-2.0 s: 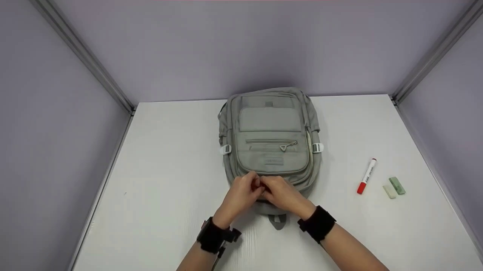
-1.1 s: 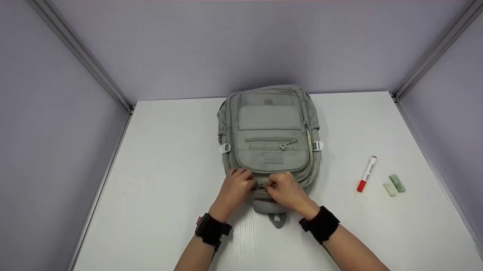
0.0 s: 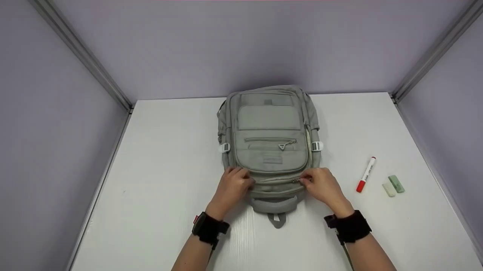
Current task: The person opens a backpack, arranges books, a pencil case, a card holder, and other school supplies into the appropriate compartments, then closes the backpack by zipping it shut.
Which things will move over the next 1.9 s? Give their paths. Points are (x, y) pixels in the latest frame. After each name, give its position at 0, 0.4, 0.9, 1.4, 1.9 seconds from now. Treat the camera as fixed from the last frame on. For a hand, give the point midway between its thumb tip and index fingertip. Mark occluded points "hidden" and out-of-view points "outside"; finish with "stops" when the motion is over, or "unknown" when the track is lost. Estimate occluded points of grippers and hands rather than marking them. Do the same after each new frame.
left hand: (250, 181) (239, 175) (255, 179) (264, 177) (265, 178)
right hand: (299, 180) (299, 176) (292, 180) (295, 178) (306, 162)

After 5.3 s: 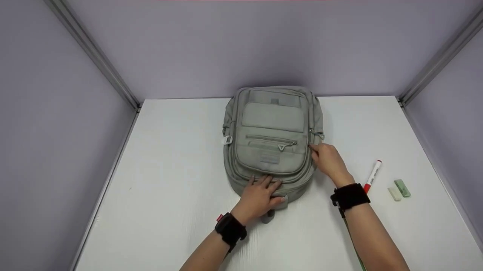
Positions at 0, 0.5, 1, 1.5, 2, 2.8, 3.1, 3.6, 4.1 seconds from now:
right hand: (311, 148) (309, 166) (303, 175) (292, 182) (286, 184) (288, 171) stops

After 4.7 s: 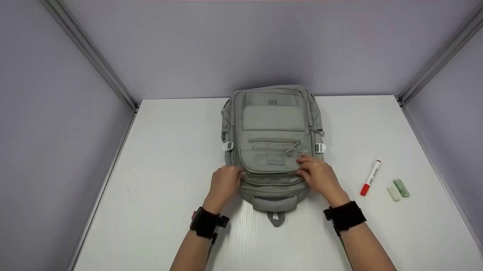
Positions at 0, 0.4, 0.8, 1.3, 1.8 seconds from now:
left hand: (243, 174) (244, 175) (245, 173) (239, 169) (232, 160)
right hand: (296, 171) (279, 170) (273, 171) (276, 173) (279, 174)

